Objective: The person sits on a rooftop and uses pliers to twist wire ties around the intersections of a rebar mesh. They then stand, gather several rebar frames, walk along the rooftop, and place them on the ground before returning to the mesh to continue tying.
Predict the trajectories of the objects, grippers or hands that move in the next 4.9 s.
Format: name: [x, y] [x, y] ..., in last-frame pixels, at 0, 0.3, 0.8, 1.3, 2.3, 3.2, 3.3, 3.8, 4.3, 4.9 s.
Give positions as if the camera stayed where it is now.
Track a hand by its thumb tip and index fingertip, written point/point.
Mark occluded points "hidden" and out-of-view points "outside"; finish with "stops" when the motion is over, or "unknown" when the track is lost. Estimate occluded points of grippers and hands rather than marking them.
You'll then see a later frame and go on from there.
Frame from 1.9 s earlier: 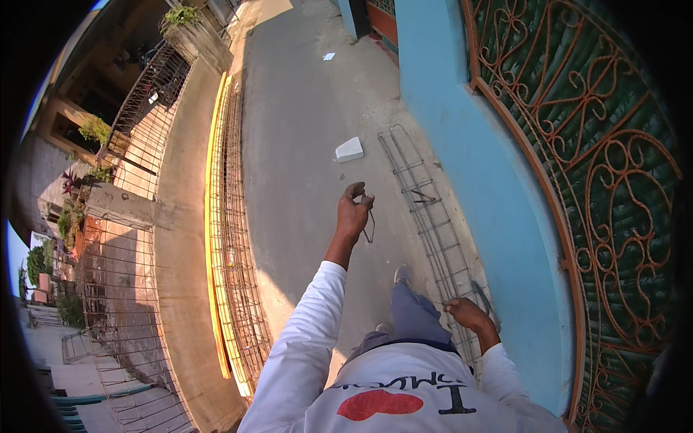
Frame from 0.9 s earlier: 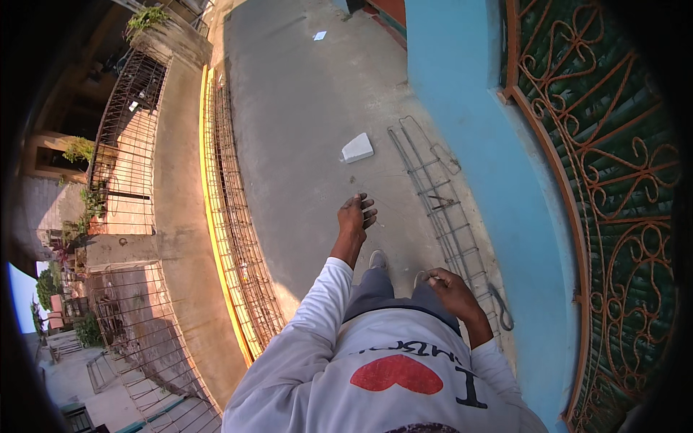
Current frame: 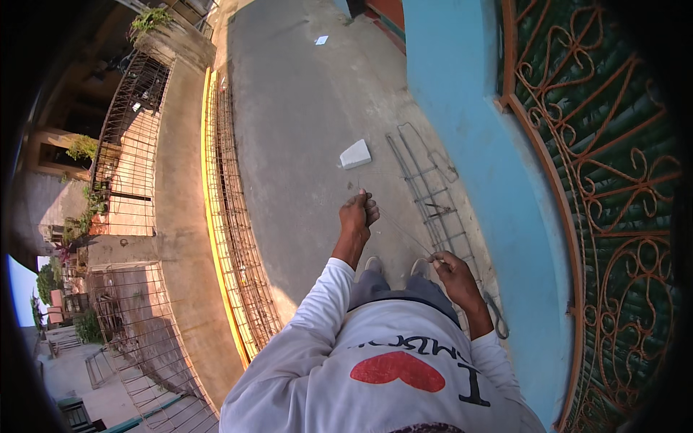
thin metal tie wire: [403, 231] [414, 235] [411, 237] [411, 239] [419, 209] [441, 173] [436, 161] [444, 164] [417, 156] [417, 159]
left hand: [363, 190]/[370, 197] [376, 198]/[379, 205] [369, 203]/[371, 212] [371, 211]/[374, 218] [404, 177]/[407, 195] [430, 140]/[424, 166] [437, 137]/[429, 163] [446, 147]/[433, 168] [422, 147]/[413, 168] [416, 138]/[409, 160]
right hand: [435, 264]/[431, 261] [452, 265]/[448, 263] [460, 268]/[457, 265] [456, 265]/[452, 264] [459, 271]/[457, 284] [518, 239]/[508, 246] [519, 224]/[510, 230] [496, 280]/[488, 292] [501, 242]/[500, 246] [516, 245]/[512, 251]

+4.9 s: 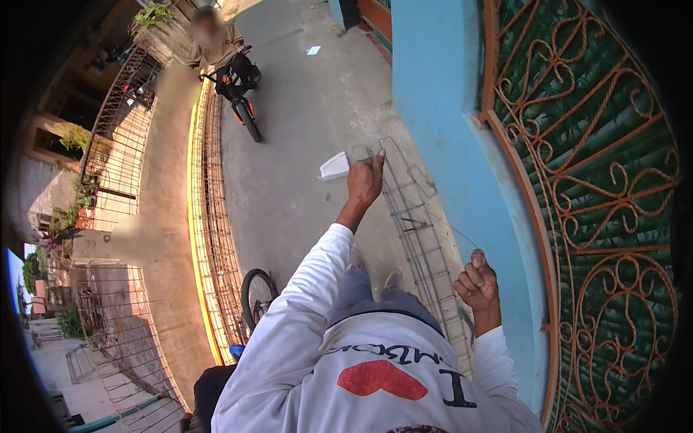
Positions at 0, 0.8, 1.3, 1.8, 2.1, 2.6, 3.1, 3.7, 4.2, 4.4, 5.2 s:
thin metal tie wire: [381, 173] [351, 163] [357, 169] [369, 166] [370, 186] [373, 173] [366, 184] [363, 196] [352, 204] [340, 220] [358, 214]
left hand: [383, 152]/[377, 174] [349, 140]/[348, 159] [350, 142]/[349, 161] [364, 149]/[363, 167] [368, 157]/[364, 176] [367, 145]/[368, 171] [358, 150]/[358, 175] [348, 166]/[348, 187] [320, 172]/[322, 193] [313, 172]/[313, 193] [301, 176]/[301, 196]
right hand: [479, 261]/[474, 266] [450, 318]/[449, 330] [435, 306]/[434, 303] [411, 235]/[411, 233] [412, 258]/[414, 259] [453, 227]/[448, 236] [462, 234]/[456, 252] [469, 244]/[463, 252] [474, 251]/[466, 262] [449, 285]/[448, 293] [477, 267]/[470, 274]

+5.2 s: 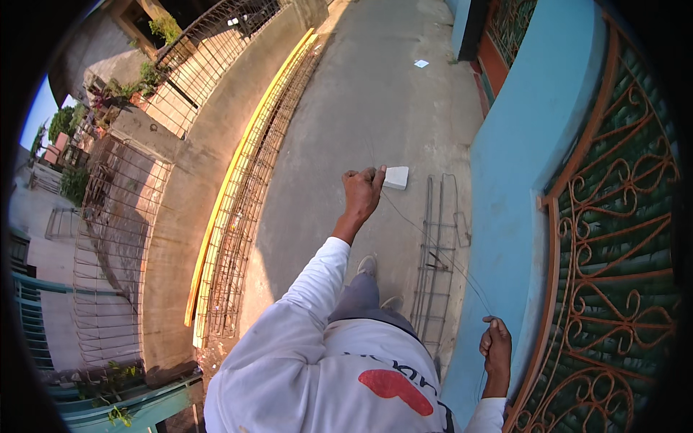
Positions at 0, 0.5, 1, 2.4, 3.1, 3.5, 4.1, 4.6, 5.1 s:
thin metal tie wire: [417, 227] [424, 232] [391, 197] [367, 207] [381, 190] [384, 192] [435, 207] [396, 189] [413, 146]
left hand: [384, 168]/[374, 186] [371, 164]/[363, 181] [352, 141]/[347, 151] [336, 129]/[335, 132] [311, 125]/[320, 130] [315, 124]/[329, 132] [359, 195]/[348, 199] [340, 138]/[350, 140] [388, 134]/[382, 139]
right hand: [489, 324]/[480, 327] [490, 320]/[480, 324] [461, 298]/[448, 309] [419, 299]/[416, 307] [431, 254]/[424, 256] [442, 245]/[436, 248] [476, 206]/[474, 214] [415, 190]/[411, 195] [428, 149]/[424, 154]

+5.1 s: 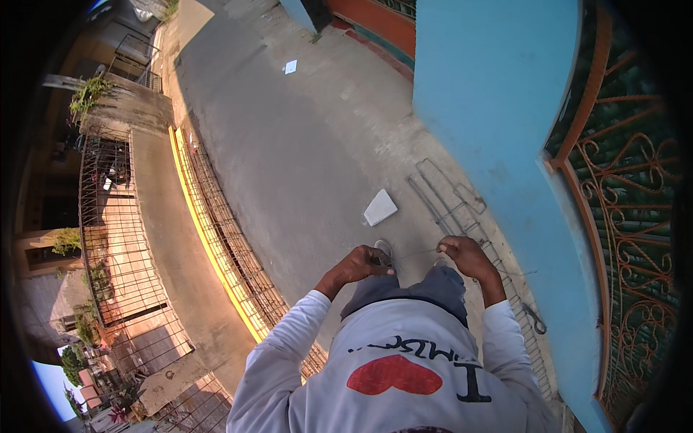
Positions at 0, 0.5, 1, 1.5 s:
thin metal tie wire: [424, 252] [396, 244] [432, 242] [465, 226]
left hand: [391, 262]/[385, 263] [367, 206]/[374, 211] [417, 232]/[408, 233] [442, 240]/[435, 244]
right hand: [444, 248]/[441, 250] [395, 252]/[397, 254] [448, 249]/[445, 249] [493, 207]/[485, 202]

